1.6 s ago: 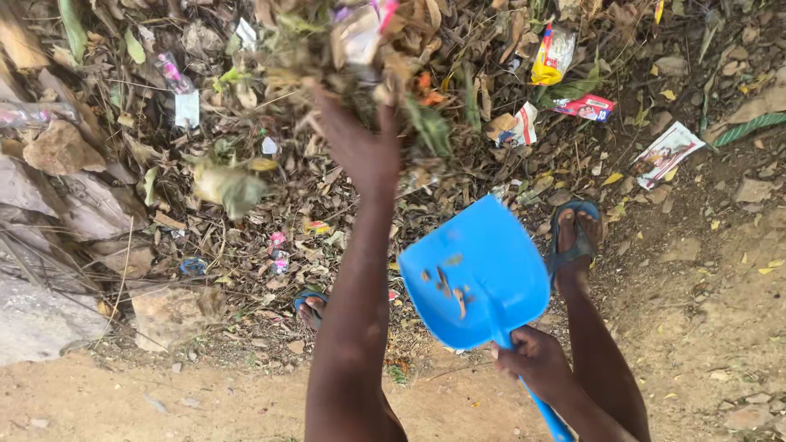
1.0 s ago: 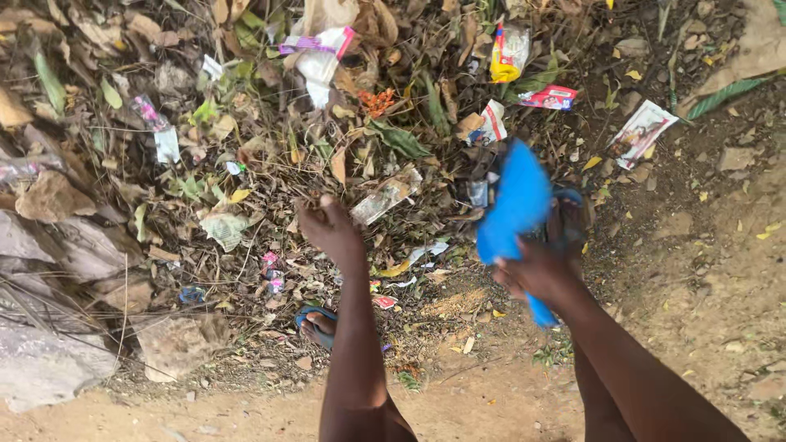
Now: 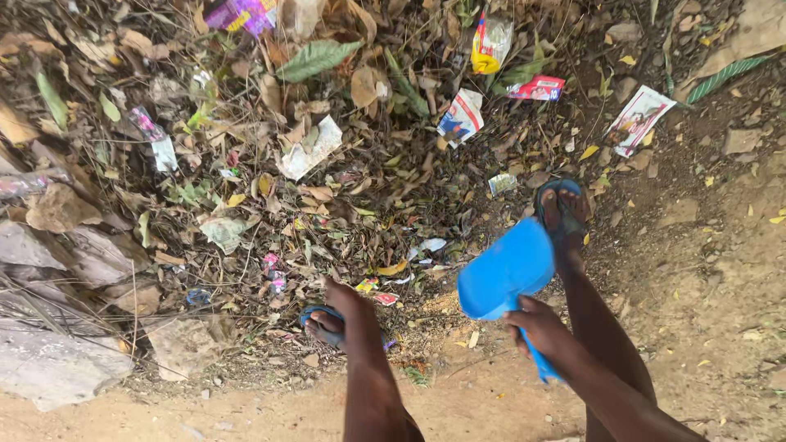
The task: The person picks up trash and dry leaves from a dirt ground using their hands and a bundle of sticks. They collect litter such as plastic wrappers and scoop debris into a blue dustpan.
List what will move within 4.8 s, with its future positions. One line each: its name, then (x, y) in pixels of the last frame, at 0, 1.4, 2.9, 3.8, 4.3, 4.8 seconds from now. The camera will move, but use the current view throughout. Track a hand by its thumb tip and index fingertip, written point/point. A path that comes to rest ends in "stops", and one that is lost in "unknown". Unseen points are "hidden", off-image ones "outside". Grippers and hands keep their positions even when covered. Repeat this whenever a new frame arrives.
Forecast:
blue dustpan: (506, 275) (517, 40) (427, 5) (479, 204) (484, 180) (484, 180)
pile of dry leaves and litter: (319, 98) (319, 98) (301, 67) (356, 19) (341, 50) (341, 50)
left hand: (320, 279)/(330, 289) (197, 192)/(200, 193) (204, 177)/(176, 189) (389, 75)/(390, 66) (314, 26)/(320, 37) (355, 76)/(349, 80)
right hand: (505, 315)/(506, 316) (489, 117)/(500, 89) (484, 90)/(472, 49) (439, 278)/(463, 242) (432, 281)/(434, 258) (426, 286)/(424, 266)

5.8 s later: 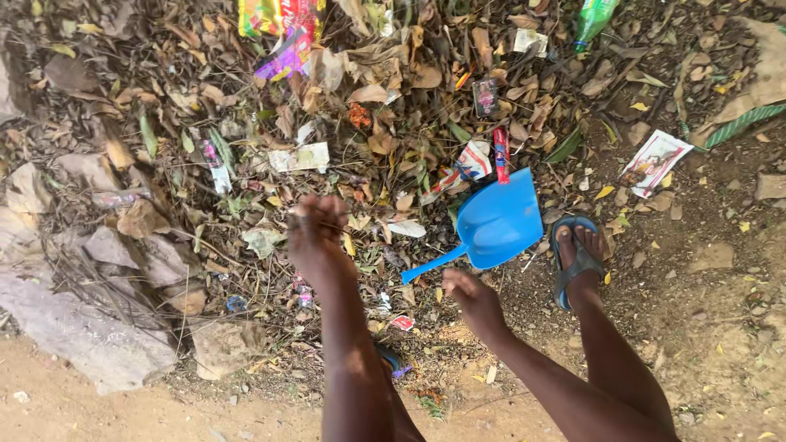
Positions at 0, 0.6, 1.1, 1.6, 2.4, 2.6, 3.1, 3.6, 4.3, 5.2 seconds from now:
bunch of thin twigs: (322, 221) (394, 269) hidden hidden (338, 350) (320, 375) (249, 399) (245, 402) (248, 402) (252, 405)
left hand: (296, 201)/(323, 201) (370, 260)/(389, 260) (291, 260)/(298, 253) (307, 246)/(301, 246) (285, 374)/(296, 370) (283, 392)/(296, 382) (250, 405)/(258, 391) (247, 403)/(256, 393) (255, 402)/(258, 395) (260, 397)/(262, 396)
right hand: (449, 288)/(446, 281) (456, 275)/(445, 264) (464, 267)/(481, 233) (463, 276)/(459, 255) (445, 277)/(441, 268) (359, 278)/(357, 270) (252, 250)/(244, 247) (293, 295)/(284, 294) (299, 287)/(285, 290) (298, 281)/(299, 276)

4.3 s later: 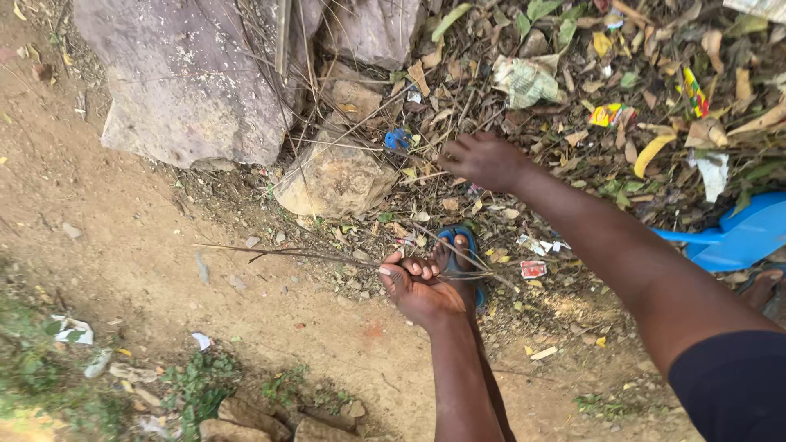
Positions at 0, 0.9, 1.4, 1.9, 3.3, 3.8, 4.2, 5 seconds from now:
bunch of thin twigs: (375, 264) (381, 270) (382, 269) (505, 264) hidden hidden hidden hidden
bundle of long dry sticks: (282, 47) (282, 47) (282, 47) (282, 47) (269, 54) (254, 58) (262, 62) (283, 66)
left hand: (381, 268)/(398, 264) (393, 267)/(404, 268) (383, 270)/(401, 266) (396, 261)/(417, 257) (309, 274)/(314, 247) (312, 267)/(315, 245) (310, 273)/(315, 252) (323, 264)/(326, 246)
right hand: (464, 163)/(442, 155) (468, 155)/(477, 151) (615, 127)/(608, 124) (527, 243)/(518, 248) (287, 58)/(303, 46) (280, 82)/(281, 21) (316, 122)/(323, 126) (331, 164)/(333, 148)

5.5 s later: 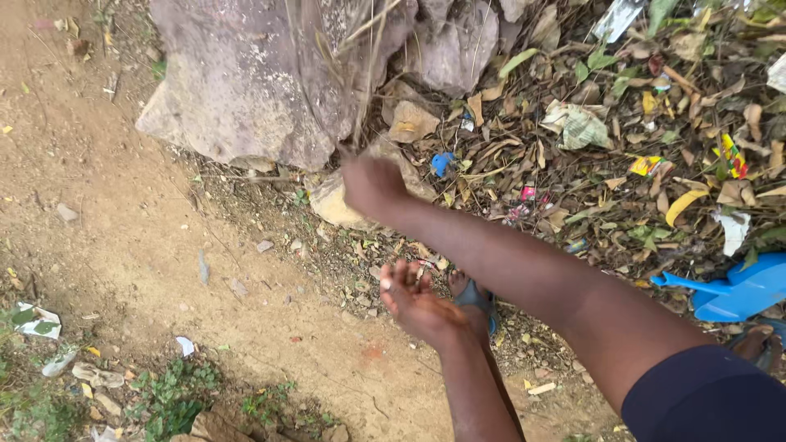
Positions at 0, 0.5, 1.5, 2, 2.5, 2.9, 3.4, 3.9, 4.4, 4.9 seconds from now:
bundle of long dry sticks: (362, 55) (357, 53) (360, 21) stops
pile of dry leaves and litter: (688, 123) (688, 123) (688, 123) (688, 123) (688, 123) (688, 123) (688, 123) (742, 135) (749, 123) (773, 143)
left hand: (386, 278)/(392, 263) (370, 297)/(380, 272) (370, 295)/(381, 272) (363, 296)/(374, 272) (368, 299)/(382, 273) (400, 291)/(409, 267) (427, 266)/(436, 247) (450, 257)/(455, 241) (457, 255)/(459, 239) (453, 259)/(462, 243)
right hand: (362, 183)/(360, 183) (349, 164)/(351, 155) (379, 106)/(386, 119) (412, 178)/(412, 181) (702, 190)/(700, 171) (477, 220)/(475, 192) (527, 43)/outside (676, 193)/(676, 155) (531, 41)/outside (670, 167)/(681, 151)

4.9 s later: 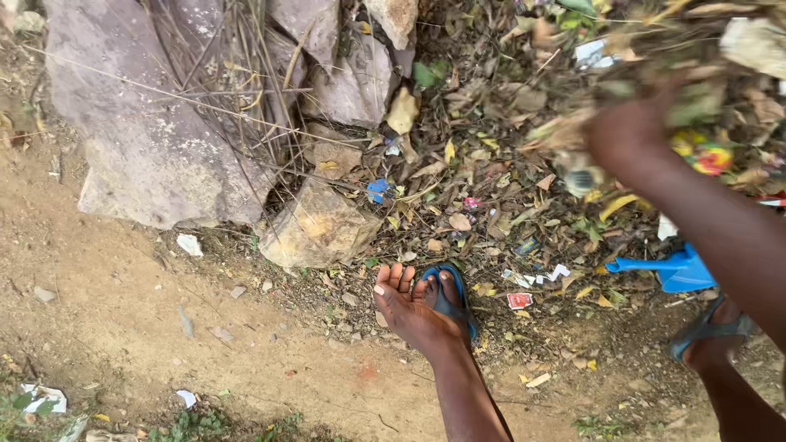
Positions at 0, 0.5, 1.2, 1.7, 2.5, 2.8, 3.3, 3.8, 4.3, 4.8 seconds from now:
blue dustpan: (688, 269) (688, 269) (688, 269) (688, 269) (688, 269) (688, 269) (688, 269) (688, 269) (695, 270) (770, 269)
pile of dry leaves and litter: (657, 110) (640, 114) (640, 114) (637, 119) (758, 77) (717, 83) outside outside stops
left hand: (378, 287)/(389, 267) (384, 284)/(396, 267) (399, 279)/(406, 264) (470, 189)/(447, 195) (644, 229)/(625, 200) (521, 230)/(493, 228) (724, 149)/(657, 142) (592, 263)/(591, 244) (661, 290)/(656, 281) (647, 341)/(641, 347)
right hand: (584, 146)/(593, 127) (400, 159)/(400, 121) (413, 173)/(391, 166) (502, 177)/(502, 175) outside (712, 323)/(719, 294) (703, 320)/(707, 294) (709, 324)/(709, 300) (663, 307)/(642, 300) (715, 319)/(689, 296)

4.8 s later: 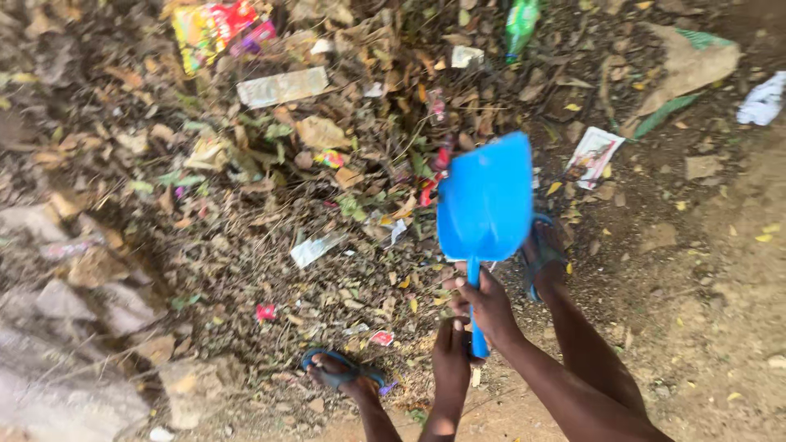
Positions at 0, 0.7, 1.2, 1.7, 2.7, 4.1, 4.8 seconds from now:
blue dustpan: (485, 206) (672, 10) (437, 106) (609, 76) (349, 175) (561, 131) (520, 127)
green plastic bottle: (521, 25) (521, 25) (505, 127) (546, 126) (546, 126) (533, 134) (489, 115)
pile of dry leaves and litter: (301, 147) (301, 147) (301, 147) (301, 147) (268, 121) (303, 143) (303, 143)
long folded paper strip: (282, 87) (282, 87) (282, 87) (282, 87) (245, 188) (313, 145) (313, 145)
left hand: (456, 322)/(467, 326) (375, 337)/(380, 334) (363, 317)/(364, 318) (245, 262)/(242, 269) (241, 224)/(254, 214) (226, 243)/(231, 250) (223, 227)/(223, 226)
right hand: (459, 281)/(453, 268) (638, 78)/(661, 46) (491, 158)/(488, 150) (651, 102)/(669, 96) (387, 226)/(379, 202) (588, 173)/(592, 175) (546, 172)/(549, 172)

